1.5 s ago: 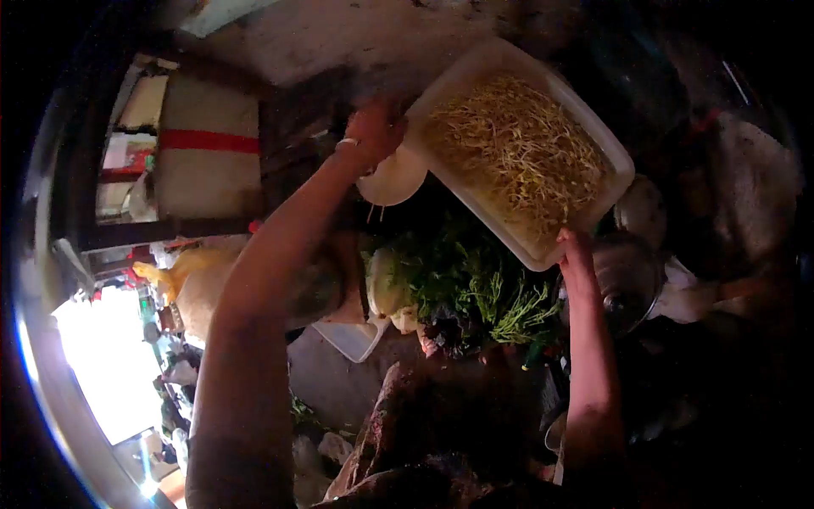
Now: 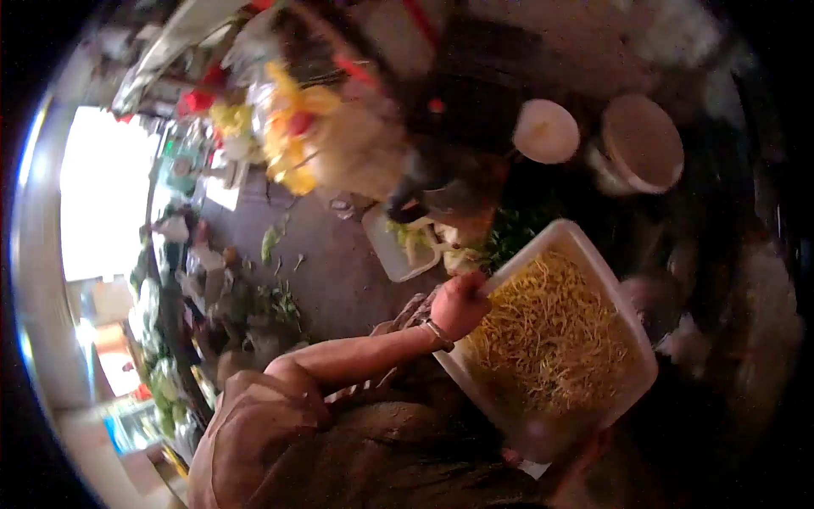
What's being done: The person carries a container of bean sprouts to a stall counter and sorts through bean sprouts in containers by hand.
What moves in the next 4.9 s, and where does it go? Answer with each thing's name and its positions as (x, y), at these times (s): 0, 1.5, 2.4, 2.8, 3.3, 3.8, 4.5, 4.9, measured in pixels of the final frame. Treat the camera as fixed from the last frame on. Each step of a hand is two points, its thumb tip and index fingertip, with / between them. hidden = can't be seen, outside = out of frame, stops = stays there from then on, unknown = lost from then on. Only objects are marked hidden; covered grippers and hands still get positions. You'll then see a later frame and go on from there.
white plastic tub of yellow bean sprouts: (549, 341) (243, 368) (166, 229) (168, 185) (172, 147) (178, 124) (185, 109) (187, 109)
left hand: (482, 297)/(478, 289) (231, 395)/(227, 400) (162, 274)/(160, 277) (164, 225)/(162, 226) (165, 177)/(164, 179) (171, 147)/(169, 148) (176, 131)/(175, 132) (176, 132)/(175, 132)
right hand: (595, 427)/(606, 419) (299, 384)/(293, 359) (176, 182)/(177, 180) (176, 145)/(177, 144) (183, 115)/(183, 115) (189, 100)/(189, 100) (194, 89)/(195, 89) (196, 91)/(196, 91)

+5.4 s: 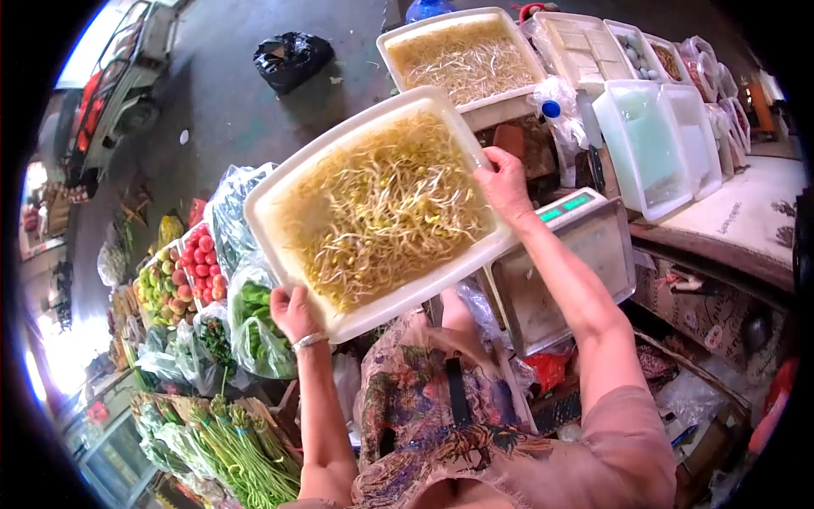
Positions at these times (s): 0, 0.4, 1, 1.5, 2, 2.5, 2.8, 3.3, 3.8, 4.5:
white plastic tub of yellow bean sprouts: (382, 210) (453, 167) (471, 162) (448, 167) (447, 180) (466, 176) (474, 178) stops
digital scale with steel pan: (560, 270) (560, 270) (560, 270) (560, 270) (560, 270) (560, 270) (560, 270) (560, 270) (533, 270) (543, 281)
left hand: (300, 288)/(295, 291) (388, 218)/(384, 221) (415, 205)/(410, 205) (396, 227)/(391, 223) (392, 228)/(388, 227) (413, 209)/(410, 209) (425, 204)/(421, 204) (432, 202)/(428, 202) stops
right hand: (477, 170)/(475, 167) (537, 137)/(535, 134) (554, 134)/(552, 131) (535, 138)/(534, 136) (526, 148)/(525, 146) (541, 146)/(540, 143) (549, 149)/(549, 145) (549, 154)/(553, 140) (561, 192)/(568, 192) (564, 213)/(573, 206)

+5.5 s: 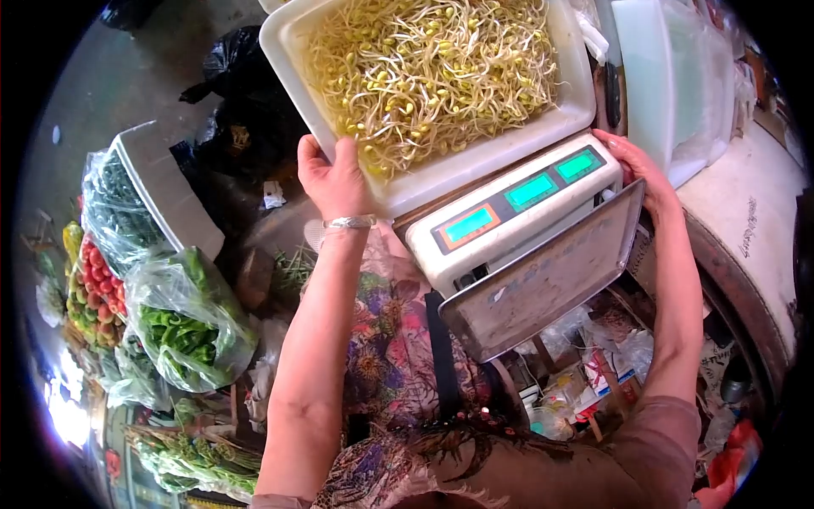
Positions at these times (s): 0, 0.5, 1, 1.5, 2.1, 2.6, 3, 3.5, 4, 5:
white plastic tub of yellow bean sprouts: (430, 76) (438, 77) (445, 75) (442, 73) (443, 69) (456, 61) stops
digital scale with steel pan: (528, 242) (528, 245) (502, 233) (508, 233) (537, 243) stops
left hand: (347, 138)/(337, 139) (353, 143)/(340, 145) (383, 183)/(378, 178) (379, 181)/(371, 175) (392, 192)/(379, 181) (322, 321)/(313, 300) (324, 388)/(311, 369) (327, 397)/(313, 377) (273, 369)/(265, 351) (129, 171)/(136, 137)
right hand: (612, 139)/(597, 133) (637, 281)/(645, 257) (558, 295)/(539, 275) (556, 294)/(535, 274) (544, 300)/(530, 289) (460, 358)/(455, 342) (406, 387)/(403, 360) (369, 394)/(360, 363) (270, 361)/(263, 326) (460, 2)/outside

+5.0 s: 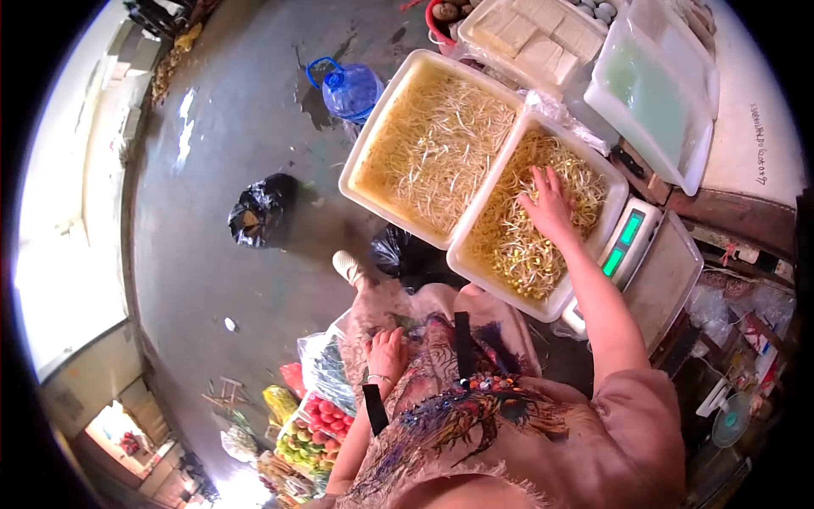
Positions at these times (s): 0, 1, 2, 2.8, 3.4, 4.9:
left hand: (403, 347)/(399, 330) (353, 316)/(349, 320) (353, 315)/(349, 318) unknown
right hand: (524, 198)/(538, 168) (456, 148)/(447, 146) (445, 153)/(437, 151) (445, 154)/(436, 155) (423, 152)/(411, 153) (404, 151)/(398, 150)

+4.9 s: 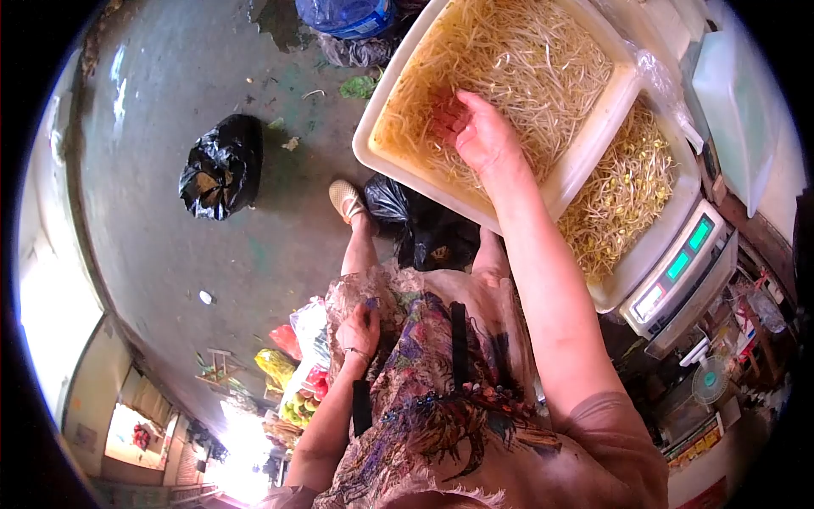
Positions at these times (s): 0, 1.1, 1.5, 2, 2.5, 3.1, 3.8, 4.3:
right hand: (462, 90)/(448, 86) (489, 98)/(453, 94) (274, 103)/(252, 123) (340, 66)/(339, 58) (554, 107)/(543, 96) (573, 108)/(565, 100) (569, 88)/(556, 78) (560, 74)/(548, 63)

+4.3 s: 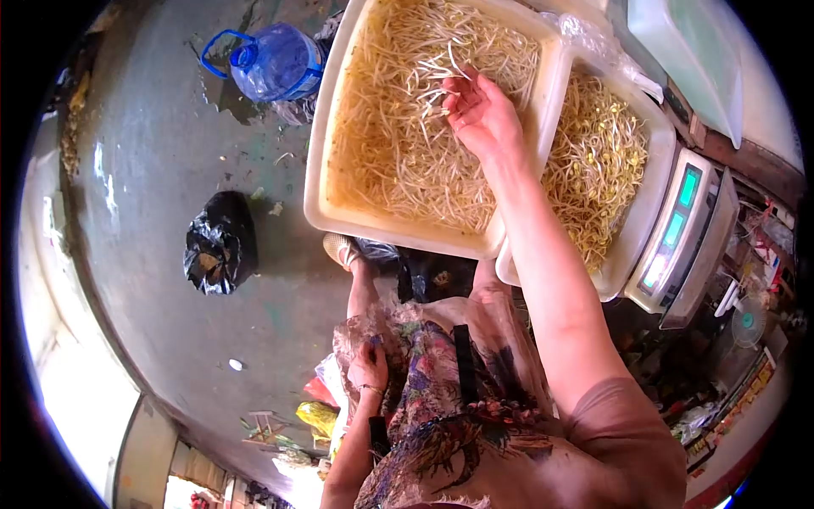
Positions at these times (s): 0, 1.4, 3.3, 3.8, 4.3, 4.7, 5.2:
left hand: (378, 345)/(374, 350) (378, 345)/(374, 349) (378, 341)/(359, 327) stops
right hand: (480, 77)/(464, 72) (504, 63)/(494, 58) (119, 176)/(116, 210) (387, 92)/(371, 90) (447, 110)/(427, 106) (430, 117)/(414, 113) (418, 119)/(397, 114)

